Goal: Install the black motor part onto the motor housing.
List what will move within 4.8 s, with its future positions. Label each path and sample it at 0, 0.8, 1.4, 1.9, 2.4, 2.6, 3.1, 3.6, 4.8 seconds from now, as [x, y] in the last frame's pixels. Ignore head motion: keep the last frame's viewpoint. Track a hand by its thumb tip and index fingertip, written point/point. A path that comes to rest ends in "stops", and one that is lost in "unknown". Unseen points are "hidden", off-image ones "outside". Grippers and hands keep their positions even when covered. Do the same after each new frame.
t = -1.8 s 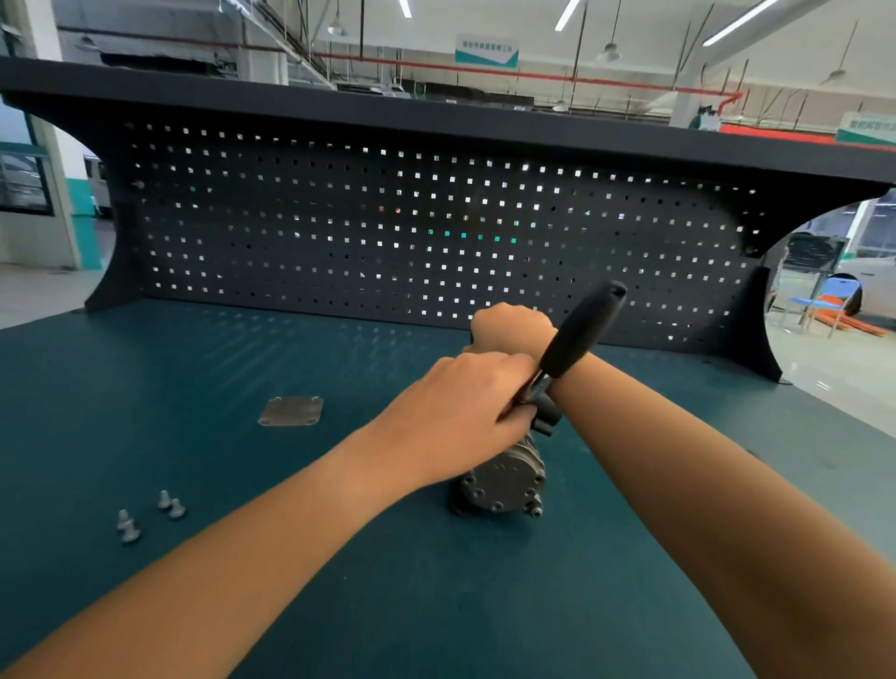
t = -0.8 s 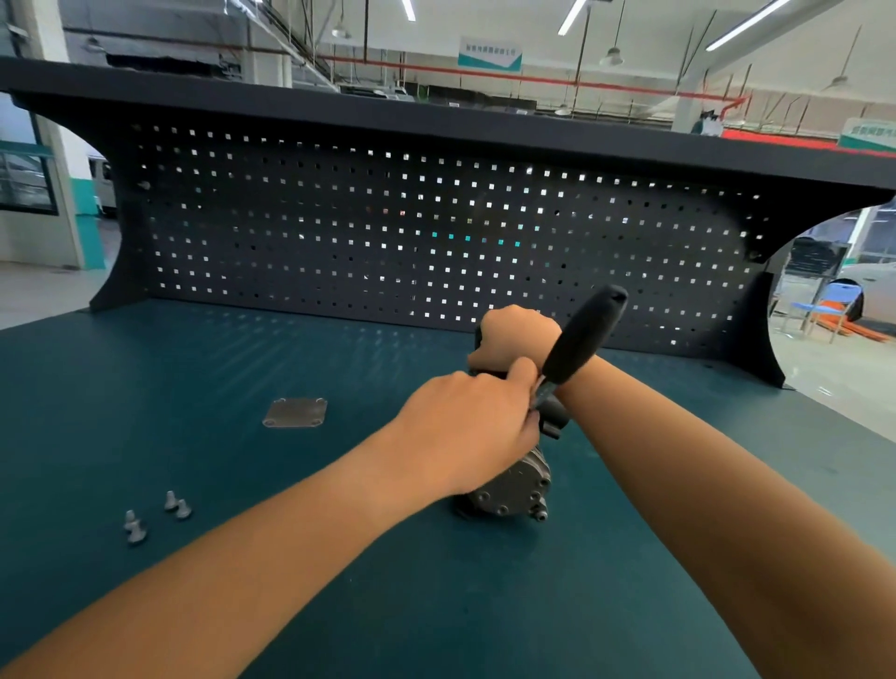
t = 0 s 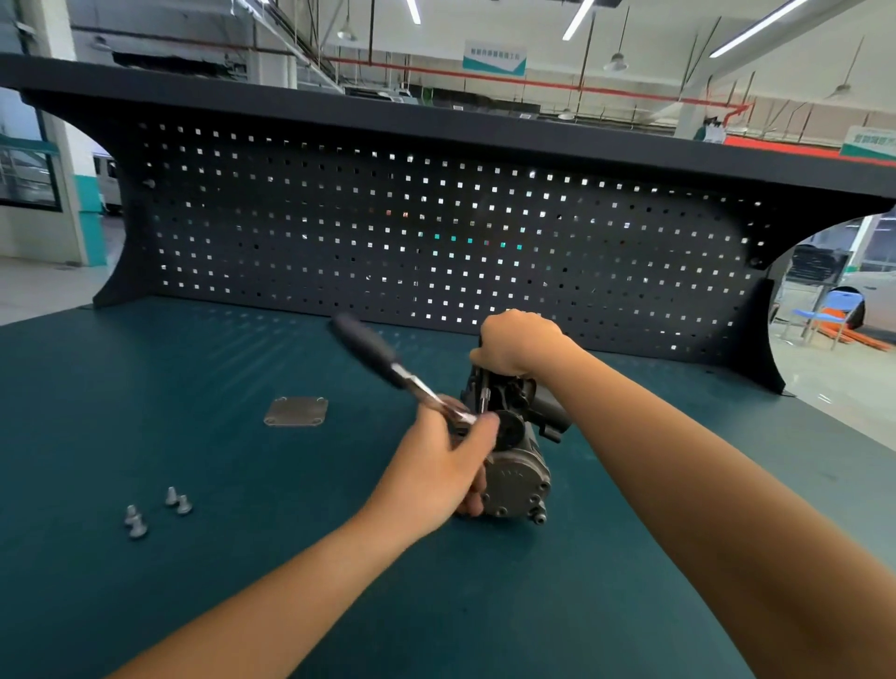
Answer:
black-handled ratchet wrench with extension: [413, 384] [435, 386] [531, 375] [581, 393] [483, 372] [416, 376] [411, 351] [505, 390] [452, 378]
black and silver motor assembly: [512, 427] [515, 430] [525, 435] [527, 434] [517, 424] [512, 425] [510, 424] [510, 429] [478, 415]
left hand: [485, 403]/[467, 421] [491, 409]/[491, 400] [523, 414]/[516, 384] [514, 407]/[529, 356] [499, 408]/[489, 357] [466, 398]/[460, 358] [469, 379]/[465, 370] [496, 412]/[491, 350] [432, 385]/[447, 323]
right hand: [474, 348]/[501, 356] [478, 351]/[487, 351] [466, 362]/[499, 359] [455, 354]/[505, 354] [500, 338]/[528, 354] [506, 335]/[530, 350] [522, 336]/[538, 359] [525, 408]/[530, 374] [432, 431]/[498, 363]

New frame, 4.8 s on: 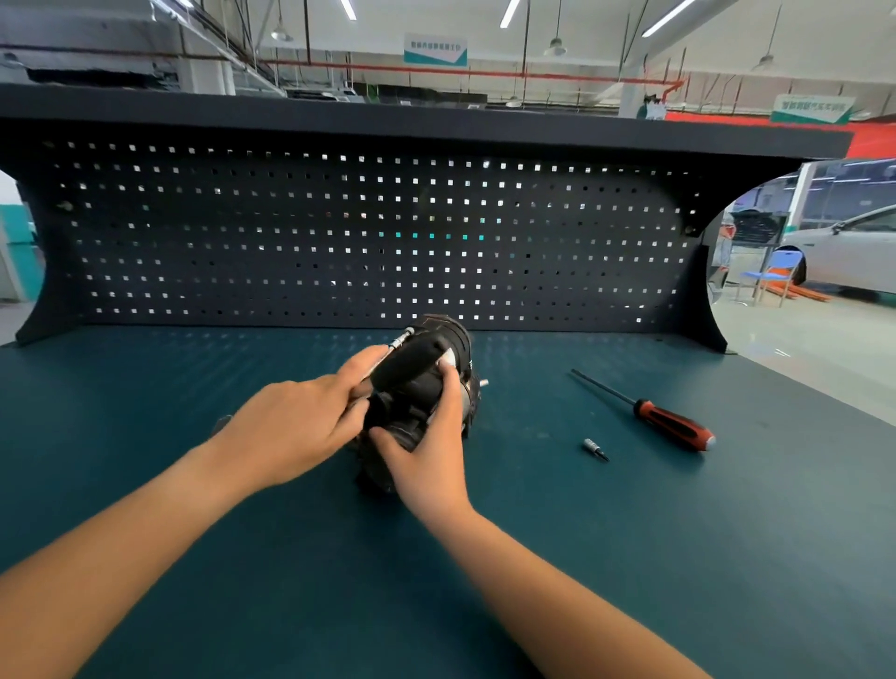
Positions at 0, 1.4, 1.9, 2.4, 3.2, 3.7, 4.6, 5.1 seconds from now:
black-handled ratchet wrench with extension: [385, 375] [316, 367] [288, 354] [275, 370] [418, 425] [408, 418] [396, 430] [316, 338]
left hand: [365, 385]/[375, 321] [351, 390]/[340, 332] [330, 368]/[340, 342] [325, 371]/[343, 378] [381, 434]/[394, 379] [380, 405]/[382, 350] [364, 410]/[373, 345] [340, 364]/[347, 338]
right hand: [372, 431]/[431, 355] [403, 408]/[459, 314] [407, 413]/[449, 320] [406, 417]/[460, 317] [421, 322]/[439, 334] [383, 333]/[431, 290] [394, 331]/[439, 293] [384, 334]/[437, 291]

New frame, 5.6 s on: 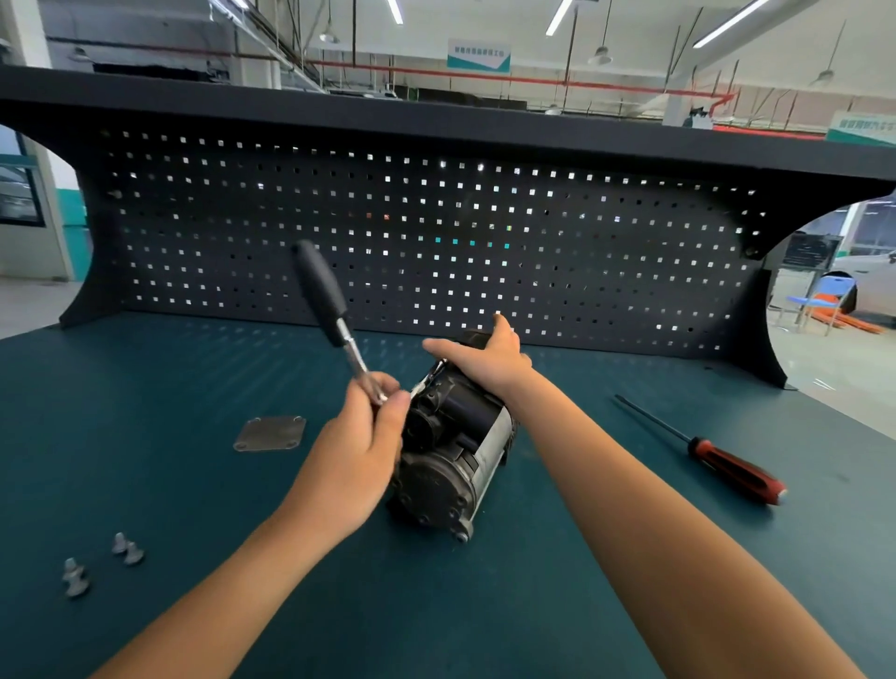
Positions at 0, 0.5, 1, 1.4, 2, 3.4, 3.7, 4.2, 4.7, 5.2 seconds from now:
black-handled ratchet wrench with extension: [351, 353] [444, 438] [317, 384] [435, 434] [319, 394] [342, 364] [316, 396] [343, 370] [363, 388] [328, 418]
left hand: [399, 383]/[404, 396] [420, 428]/[415, 396] [368, 390]/[385, 396] [412, 423]/[419, 356] [360, 385]/[396, 395] [379, 383]/[400, 376] [357, 379]/[393, 393] [392, 394]/[399, 380] [391, 403]/[401, 380] [363, 388]/[388, 407]
right hand: [426, 336]/[494, 311] [430, 345]/[492, 310] [434, 345]/[492, 309] [424, 347]/[491, 307] [462, 466]/[523, 350] [435, 432]/[459, 364] [445, 427]/[497, 328] [458, 433]/[514, 327] [464, 433]/[528, 330] [456, 428]/[515, 331]

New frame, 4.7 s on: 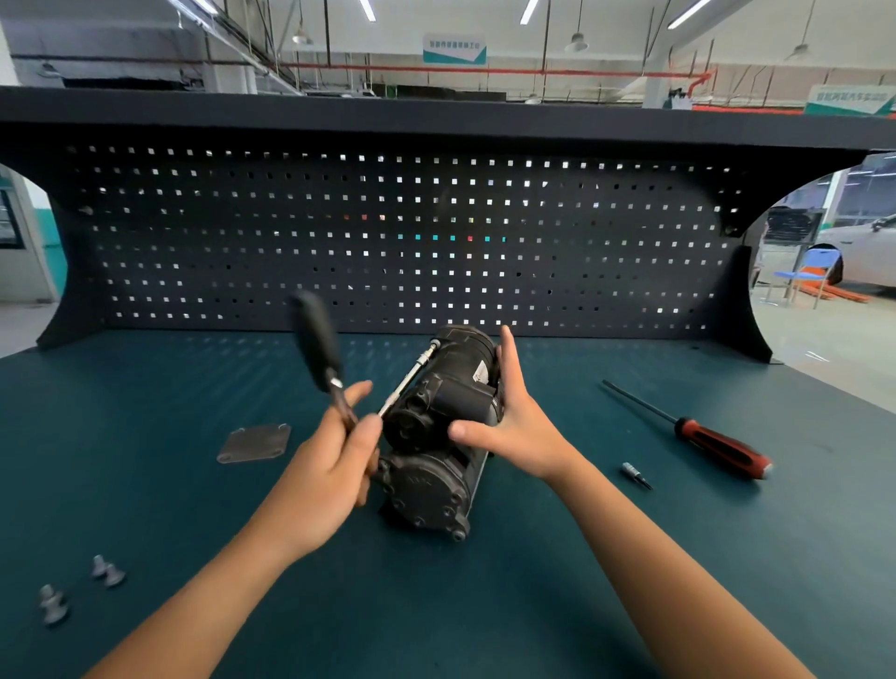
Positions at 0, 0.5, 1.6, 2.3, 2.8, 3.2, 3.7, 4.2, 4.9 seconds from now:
black-handled ratchet wrench with extension: [337, 392] [302, 424] [296, 407] [402, 395] [419, 478] [406, 394] [294, 406] [415, 454] [303, 428]
left hand: [366, 405]/[377, 381] [338, 392]/[363, 409] [322, 382]/[370, 416] [401, 431]/[391, 362] [357, 477]/[394, 404] [393, 414]/[378, 362] [350, 390]/[367, 416] [360, 470]/[373, 426] [348, 400]/[361, 417]
right hand: [441, 430]/[504, 322] [433, 425]/[489, 324] [431, 424]/[492, 329] [449, 424]/[516, 326] [449, 415]/[444, 306] [427, 405]/[414, 358] [427, 446]/[425, 340] [425, 444]/[400, 336] [431, 443]/[403, 354]

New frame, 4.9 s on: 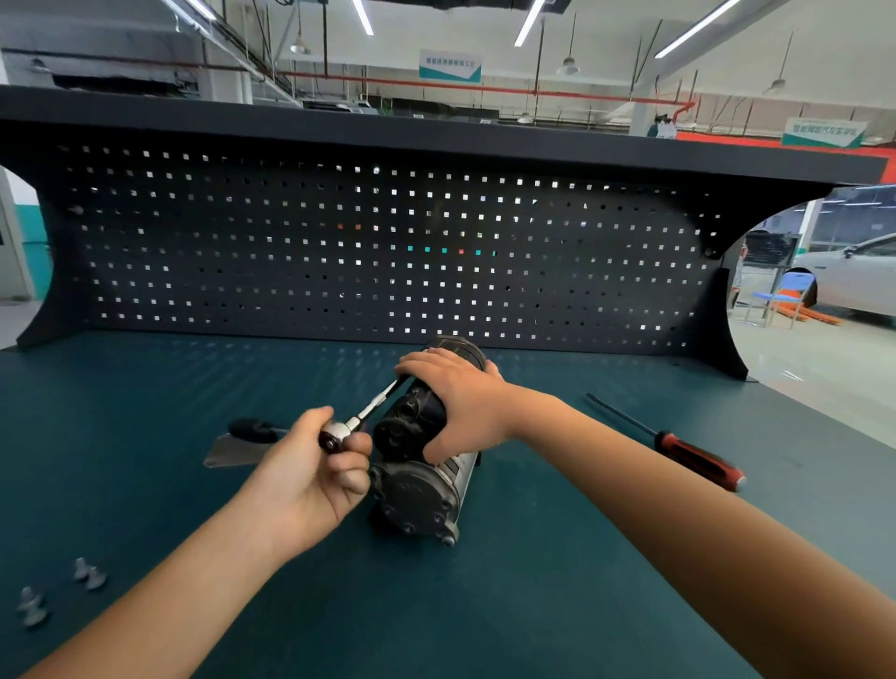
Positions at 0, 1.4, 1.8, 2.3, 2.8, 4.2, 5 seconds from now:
black-handled ratchet wrench with extension: [294, 433] [288, 423] [400, 426] [294, 441] [391, 452] [284, 391] [289, 431]
left hand: [339, 406]/[352, 424] [337, 398]/[356, 420] [391, 422]/[389, 347] [340, 412]/[363, 433] [370, 455]/[394, 386] [337, 399]/[361, 398] [331, 409]/[347, 417]
right hand: [420, 450]/[394, 363] [419, 452]/[396, 361] [411, 459]/[401, 365] [419, 450]/[395, 362] [409, 446]/[403, 362] [428, 441]/[460, 378] [422, 444]/[446, 411]

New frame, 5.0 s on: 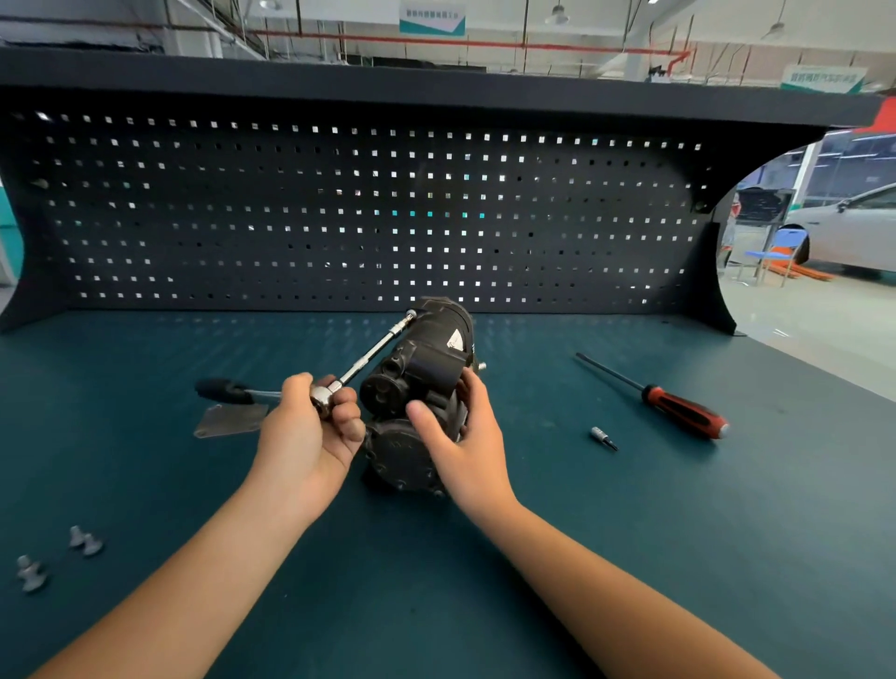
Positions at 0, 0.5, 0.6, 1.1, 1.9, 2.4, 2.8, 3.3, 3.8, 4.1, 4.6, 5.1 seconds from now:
black-handled ratchet wrench with extension: [273, 395] [359, 344] [381, 348] [273, 376] [292, 337] [368, 343] [416, 415] [407, 397] [376, 364] [297, 334] [409, 422] [272, 371]
black and silver motor assembly: [419, 396] [420, 396] [420, 396] [415, 394] [410, 390] [413, 395] [423, 394] [426, 399] [433, 408] [428, 418] [425, 410] [418, 413]
left hand: [315, 372]/[331, 379] [372, 369]/[365, 367] [372, 375]/[367, 380] [323, 352]/[345, 364] [342, 351]/[355, 348] [367, 375]/[361, 299] [392, 414]/[375, 312] [382, 408]/[367, 371] [367, 402]/[374, 395] [337, 364]/[351, 386] [371, 398]/[375, 353] [331, 359]/[353, 379]
right hand: [409, 402]/[431, 370] [412, 399]/[449, 360] [414, 403]/[452, 356] [412, 399]/[445, 361] [411, 388]/[455, 347] [407, 393]/[440, 355] [422, 400]/[442, 351] [450, 310]/[445, 297] [434, 313]/[457, 299] [426, 297]/[459, 306] [379, 317]/[454, 305] [385, 320]/[451, 309]

